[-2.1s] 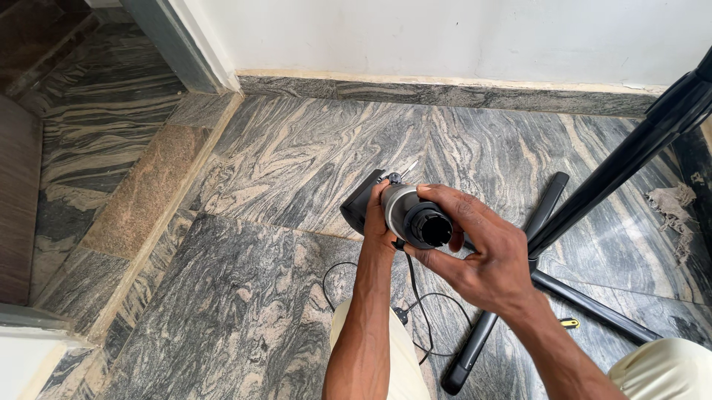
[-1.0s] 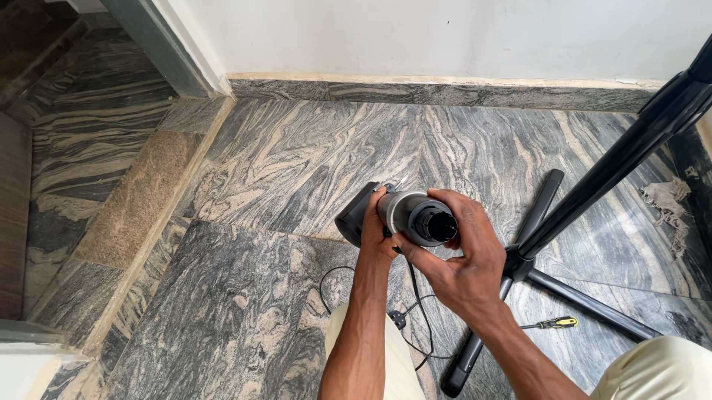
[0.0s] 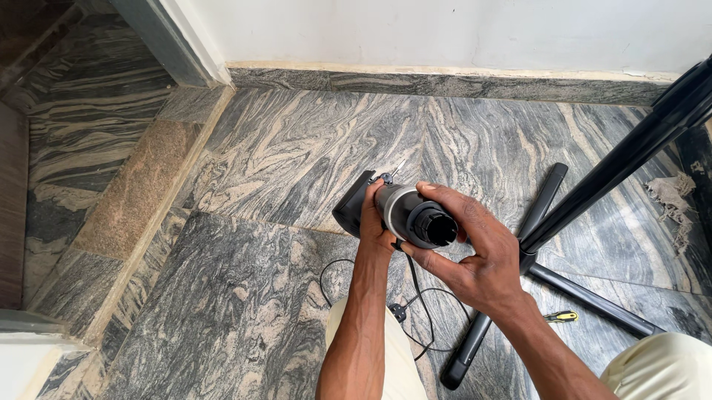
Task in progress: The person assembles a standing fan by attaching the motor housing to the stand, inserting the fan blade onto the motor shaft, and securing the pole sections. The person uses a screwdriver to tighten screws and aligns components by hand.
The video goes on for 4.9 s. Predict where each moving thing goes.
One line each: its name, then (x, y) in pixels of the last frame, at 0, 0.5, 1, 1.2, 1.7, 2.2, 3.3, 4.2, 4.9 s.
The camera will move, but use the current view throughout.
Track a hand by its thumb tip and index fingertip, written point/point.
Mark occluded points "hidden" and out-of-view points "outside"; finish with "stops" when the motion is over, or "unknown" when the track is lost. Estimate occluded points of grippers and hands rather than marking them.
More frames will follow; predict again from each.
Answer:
black fan motor housing with neck: (393, 204) (392, 203) (396, 202) (399, 203) (403, 200) (405, 199) (395, 182) stops
left hand: (377, 180)/(394, 184) (376, 179)/(399, 182) (381, 178)/(405, 183) (383, 180)/(407, 183) (385, 174)/(408, 179) (395, 175)/(396, 176) (416, 186)/(407, 173) (427, 195)/(412, 172) (420, 199)/(411, 172)
right hand: (407, 251)/(427, 191) (397, 247)/(424, 190) (403, 246)/(436, 190) (404, 245)/(438, 190) (409, 243)/(452, 193) (479, 282)/(503, 243) (442, 290)/(463, 265) (453, 292)/(453, 288) (440, 297)/(451, 288)

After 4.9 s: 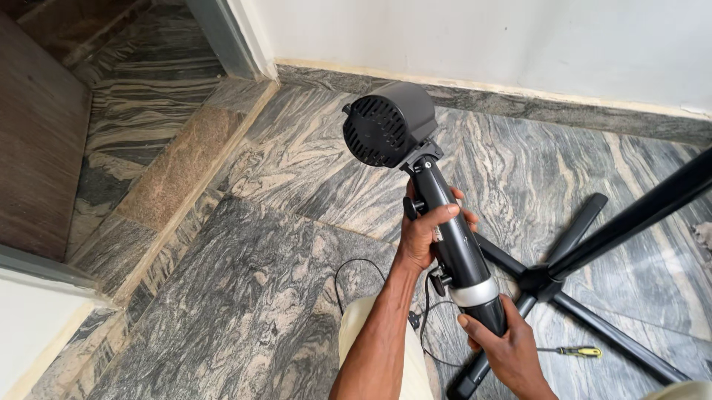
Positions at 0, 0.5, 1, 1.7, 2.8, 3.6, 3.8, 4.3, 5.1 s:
left hand: (455, 215)/(448, 187) (447, 203)/(445, 191) (450, 205)/(448, 191) (450, 208)/(444, 189) (456, 211)/(453, 195) (463, 215)/(444, 185) (463, 215)/(442, 183) (451, 208)/(446, 193) (444, 208)/(450, 195)
right hand: (461, 318)/(473, 310) (456, 318)/(483, 295) (457, 318)/(470, 307) (457, 320)/(472, 309) (461, 321)/(484, 304) (461, 313)/(489, 286) (465, 313)/(483, 289) (489, 314)/(477, 316) (472, 320)/(485, 312)

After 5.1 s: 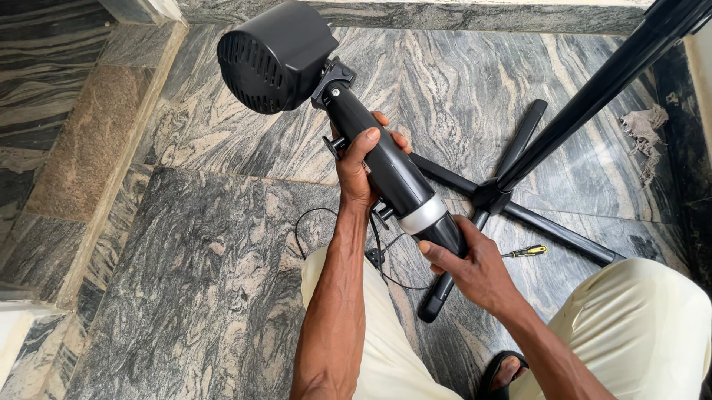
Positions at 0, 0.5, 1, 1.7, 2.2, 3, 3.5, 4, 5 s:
black fan motor housing with neck: (352, 119) (367, 122) (342, 151) (348, 195) (350, 199) (344, 196) (331, 194) (321, 198) (326, 194)
left hand: (377, 137)/(383, 120) (392, 142)/(400, 127) (370, 146)/(378, 144) (360, 181)/(372, 184) (353, 190)/(373, 190) (360, 198)/(376, 208) (377, 233)/(339, 240) (345, 240)/(322, 247) outside
right hand: (422, 247)/(435, 236) (419, 249)/(429, 207) (431, 238)/(435, 215) (407, 255)/(415, 242) (400, 265)/(415, 238) (386, 258)/(403, 230) (390, 271)/(377, 242) (406, 222)/(407, 208) outside

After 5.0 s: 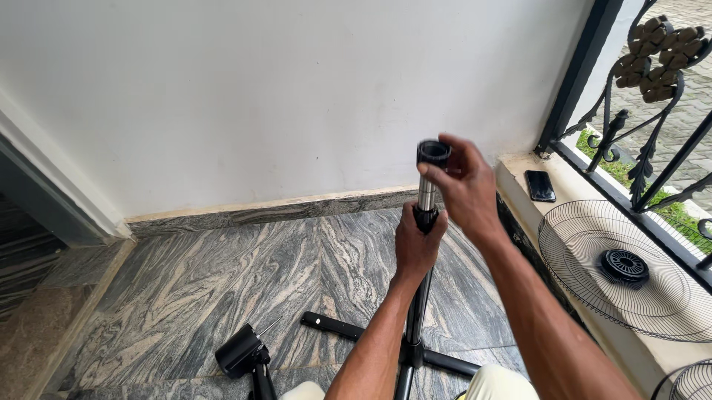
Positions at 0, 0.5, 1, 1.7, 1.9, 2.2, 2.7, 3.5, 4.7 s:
black plastic ring nut: (434, 153) (460, 175) (478, 225) (368, 325) (326, 350) outside (315, 393) stops
left hand: (447, 214)/(427, 213) (442, 213)/(424, 212) (433, 244)/(410, 224) (380, 340)/(359, 312) (336, 357)/(321, 342) outside (451, 257)/(434, 235) (448, 267)/(443, 262) (445, 258)/(430, 244)
right hand: (421, 170)/(441, 138) (448, 197)/(471, 153) (464, 244)/(489, 212) (397, 354)/(400, 314) (410, 349)/(411, 318) (428, 351)/(432, 325) (409, 225)/(434, 227) (409, 237)/(413, 231) (410, 238)/(413, 226)

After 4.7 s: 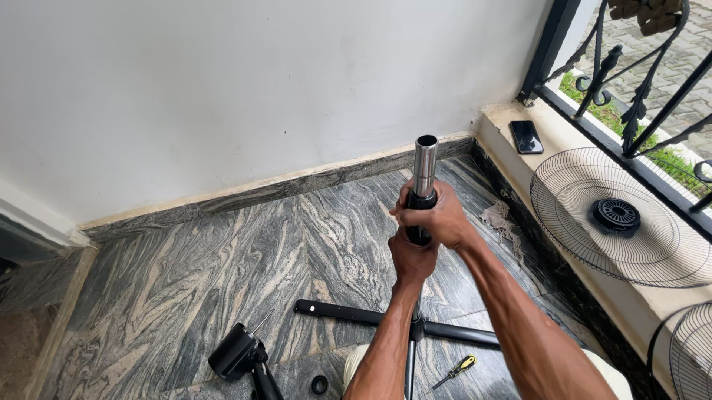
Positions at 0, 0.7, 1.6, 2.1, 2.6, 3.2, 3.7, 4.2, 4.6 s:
right hand: (403, 218)/(404, 204) (405, 223)/(406, 201) (402, 215)/(433, 179) (415, 217)/(441, 175) (421, 221)/(436, 175) (411, 221)/(435, 180) (406, 225)/(438, 182) (406, 221)/(438, 176) (409, 220)/(444, 175)

